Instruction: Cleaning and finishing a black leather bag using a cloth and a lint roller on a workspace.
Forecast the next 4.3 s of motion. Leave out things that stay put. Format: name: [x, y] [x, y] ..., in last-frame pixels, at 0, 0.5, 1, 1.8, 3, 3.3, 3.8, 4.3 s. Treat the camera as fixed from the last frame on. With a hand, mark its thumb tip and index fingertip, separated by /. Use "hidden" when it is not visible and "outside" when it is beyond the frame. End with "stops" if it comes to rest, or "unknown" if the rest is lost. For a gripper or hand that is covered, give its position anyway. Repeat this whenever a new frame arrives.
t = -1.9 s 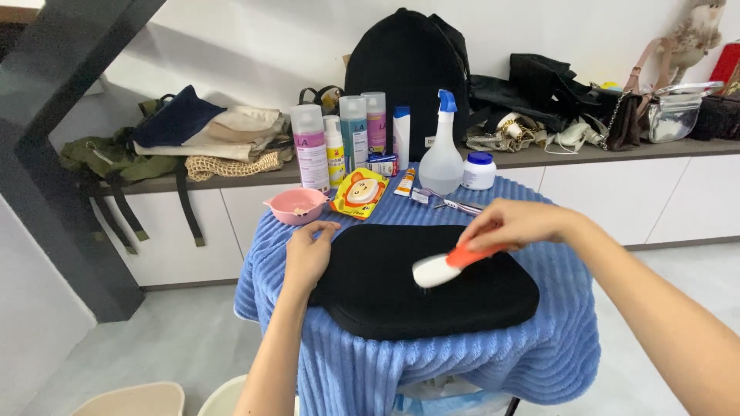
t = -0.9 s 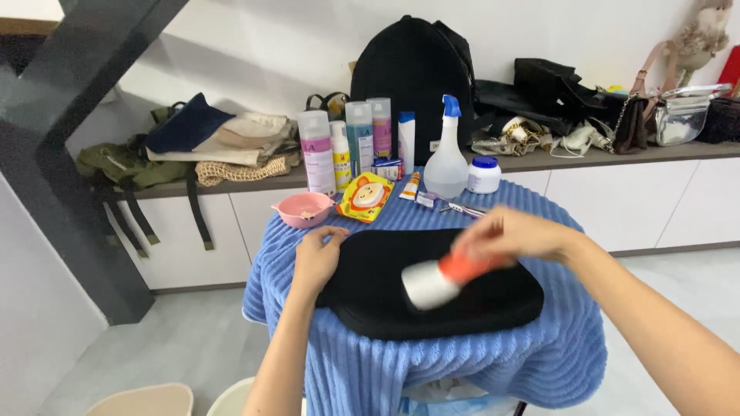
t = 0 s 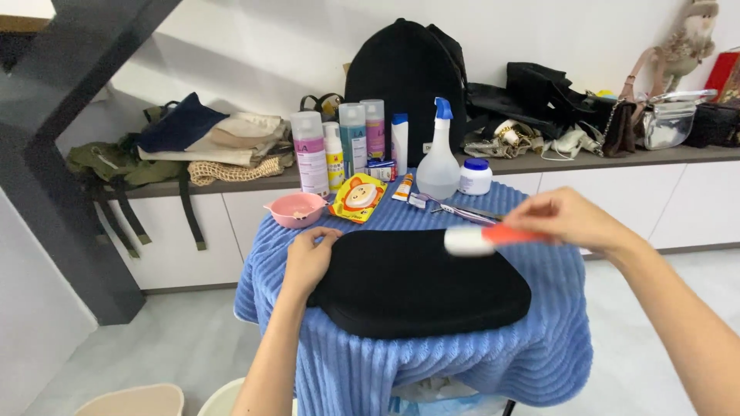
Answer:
white brush with orange handle: [488, 237] [495, 256] [482, 239] [440, 280] [441, 211] [428, 231] [416, 219] [408, 237]
right hand: [510, 223]/[502, 228] [505, 229]/[503, 233] [496, 205]/[496, 217] [441, 254]/[456, 255] [448, 200]/[475, 209] [437, 210]/[459, 220] [433, 212]/[463, 215] [417, 230]/[447, 225]

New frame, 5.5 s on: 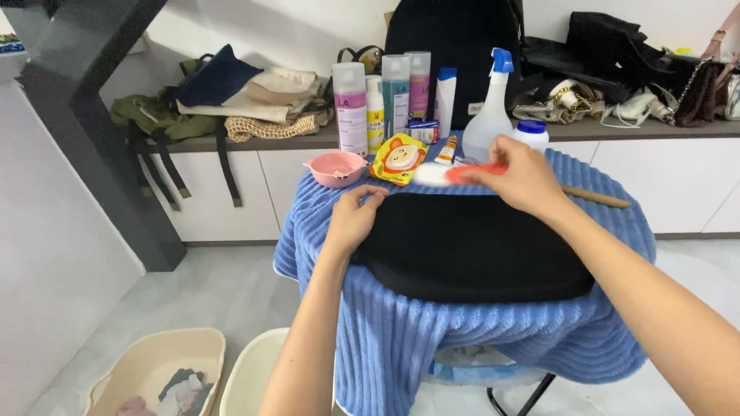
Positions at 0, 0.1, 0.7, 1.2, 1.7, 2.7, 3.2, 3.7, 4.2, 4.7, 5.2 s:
white brush with orange handle: [456, 174] [437, 199] [443, 185] [429, 191] [429, 177] [432, 192] [446, 166] [405, 237] [423, 213] [454, 270] [453, 261]
left hand: [379, 193]/[387, 192] [377, 190]/[386, 189] [366, 180]/[382, 184] [347, 173]/[373, 173] [343, 171]/[373, 171] [349, 173]/[374, 175] [341, 174]/[375, 170] [356, 178]/[369, 171] [379, 201]/[370, 173] [380, 202]/[374, 176] [378, 205]/[373, 181]
right hand: [465, 175]/[495, 168] [460, 194]/[476, 177] [461, 180]/[483, 175] [439, 183]/[463, 176] [447, 175]/[469, 170] [439, 185]/[464, 181] [459, 164]/[481, 171] [418, 233]/[413, 226] [442, 198]/[427, 200] [462, 239]/[444, 252] [469, 240]/[454, 257]

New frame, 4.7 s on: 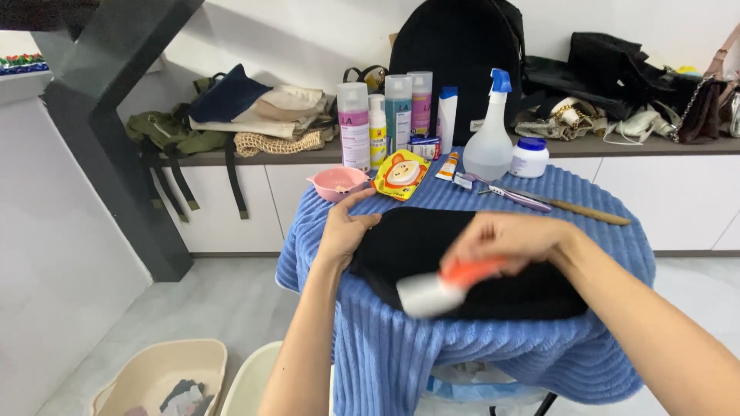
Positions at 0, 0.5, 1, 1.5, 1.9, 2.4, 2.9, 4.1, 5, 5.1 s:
black zippered pouch: [462, 261] [467, 264] [469, 265] [466, 263] [471, 266] [441, 229] [450, 232] [441, 224] [399, 171] [409, 180]
white brush with orange handle: [449, 284] [449, 275] [469, 255] [522, 201] [560, 185] [496, 238] [559, 207] [521, 216] [573, 197] [569, 195]
left hand: [380, 217]/[374, 191] [377, 220]/[373, 196] [380, 219]/[377, 194] [381, 217]/[382, 197] [404, 233]/[396, 223] [384, 208]/[378, 198] [395, 212]/[370, 183] [389, 226]/[385, 226] [338, 186]/[344, 180] [337, 190]/[342, 185]
right hand: [457, 254]/[440, 266] [464, 255]/[450, 271] [487, 234]/[467, 250] [543, 199]/[531, 198] [549, 204]/[567, 185] [512, 261]/[503, 233] [568, 226]/[562, 209] [531, 222]/[525, 216] [582, 202]/[578, 198] [580, 206]/[575, 202]

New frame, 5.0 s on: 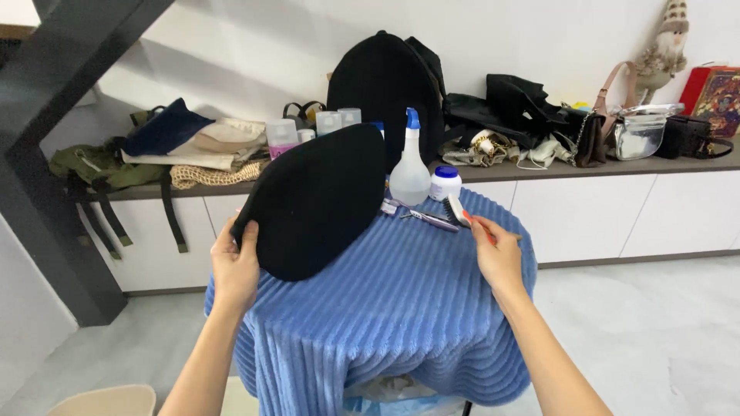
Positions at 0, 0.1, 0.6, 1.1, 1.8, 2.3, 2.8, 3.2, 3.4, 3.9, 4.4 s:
black zippered pouch: [312, 201] [323, 209] [337, 233] [344, 238] [335, 245] [334, 248] [348, 250] [351, 259] stops
white brush with orange handle: [468, 218] [467, 217] [463, 221] [442, 215] [331, 221] [327, 253] [355, 204] [334, 246] [331, 257] [353, 202] [322, 252]
left hand: [252, 218]/[258, 212] [252, 221]/[257, 216] [279, 220]/[279, 223] [284, 226]/[286, 217] [265, 231]/[269, 215] [264, 235]/[267, 219] [298, 241]/[297, 225] [294, 252]/[297, 225] [292, 254]/[295, 226] [285, 236]/[288, 224] [281, 232]/[288, 225]
right hand: [474, 222]/[474, 219] [474, 226]/[473, 222] [467, 229]/[467, 222] [443, 236]/[449, 211] [349, 227]/[337, 211] [341, 261]/[331, 243] [369, 212]/[365, 200] [346, 247]/[337, 238] [334, 264]/[329, 248] [358, 207]/[357, 195] [333, 258]/[324, 241]

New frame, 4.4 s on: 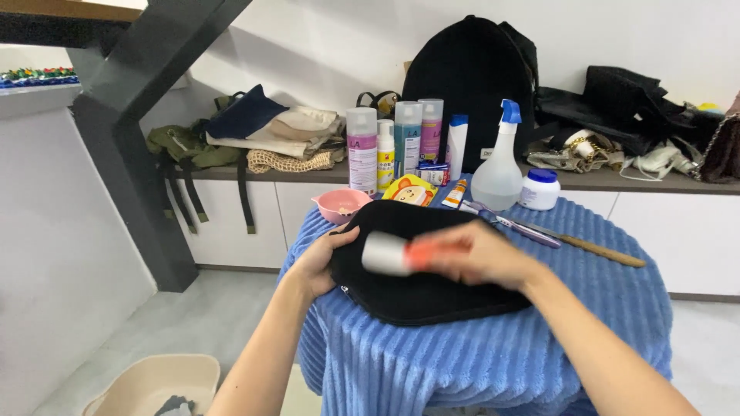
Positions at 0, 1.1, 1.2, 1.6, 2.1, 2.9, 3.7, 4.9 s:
white brush with orange handle: [410, 254] [424, 233] [405, 275] [427, 208] [389, 283] [393, 225] [397, 199] [375, 313]
left hand: [364, 227]/[368, 220] [361, 224]/[366, 223] [365, 225]/[367, 225] [361, 223]/[365, 224] [357, 218]/[370, 228] [344, 216]/[369, 228] stops
right hand: [424, 263]/[412, 242] [425, 252]/[422, 222] [418, 294]/[398, 260] [427, 226]/[426, 206] [405, 297]/[383, 269] [397, 248]/[392, 220] [393, 227]/[398, 197] [407, 329]/[368, 306]

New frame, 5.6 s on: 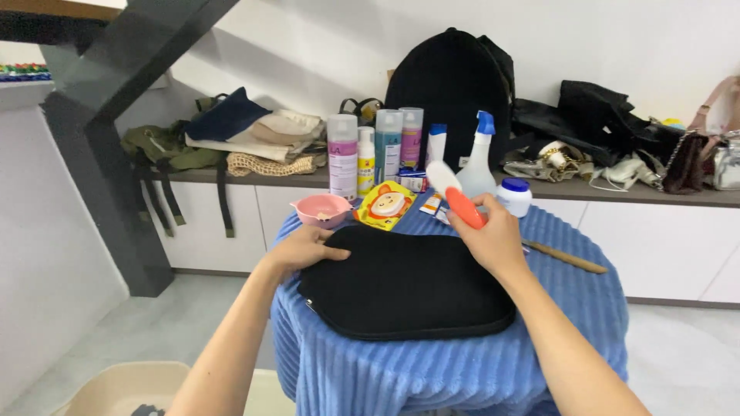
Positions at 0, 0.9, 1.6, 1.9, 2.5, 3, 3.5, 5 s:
white brush with orange handle: [454, 195] [433, 248] [419, 266] [456, 234] [434, 237] [451, 230] [418, 253] [414, 291]
left hand: [356, 261]/[351, 248] [368, 239]/[372, 240] [366, 243]/[374, 246] [365, 243]/[372, 244] [362, 239]/[368, 243] [364, 240]/[367, 241] [356, 239]/[358, 247] [356, 241]/[360, 244]
right hand: [447, 214]/[466, 209] [432, 254]/[430, 246] [424, 267]/[416, 258] [452, 235]/[453, 233] [449, 229]/[435, 229] [471, 224]/[446, 224] [420, 262]/[414, 251] [426, 307]/[407, 286]

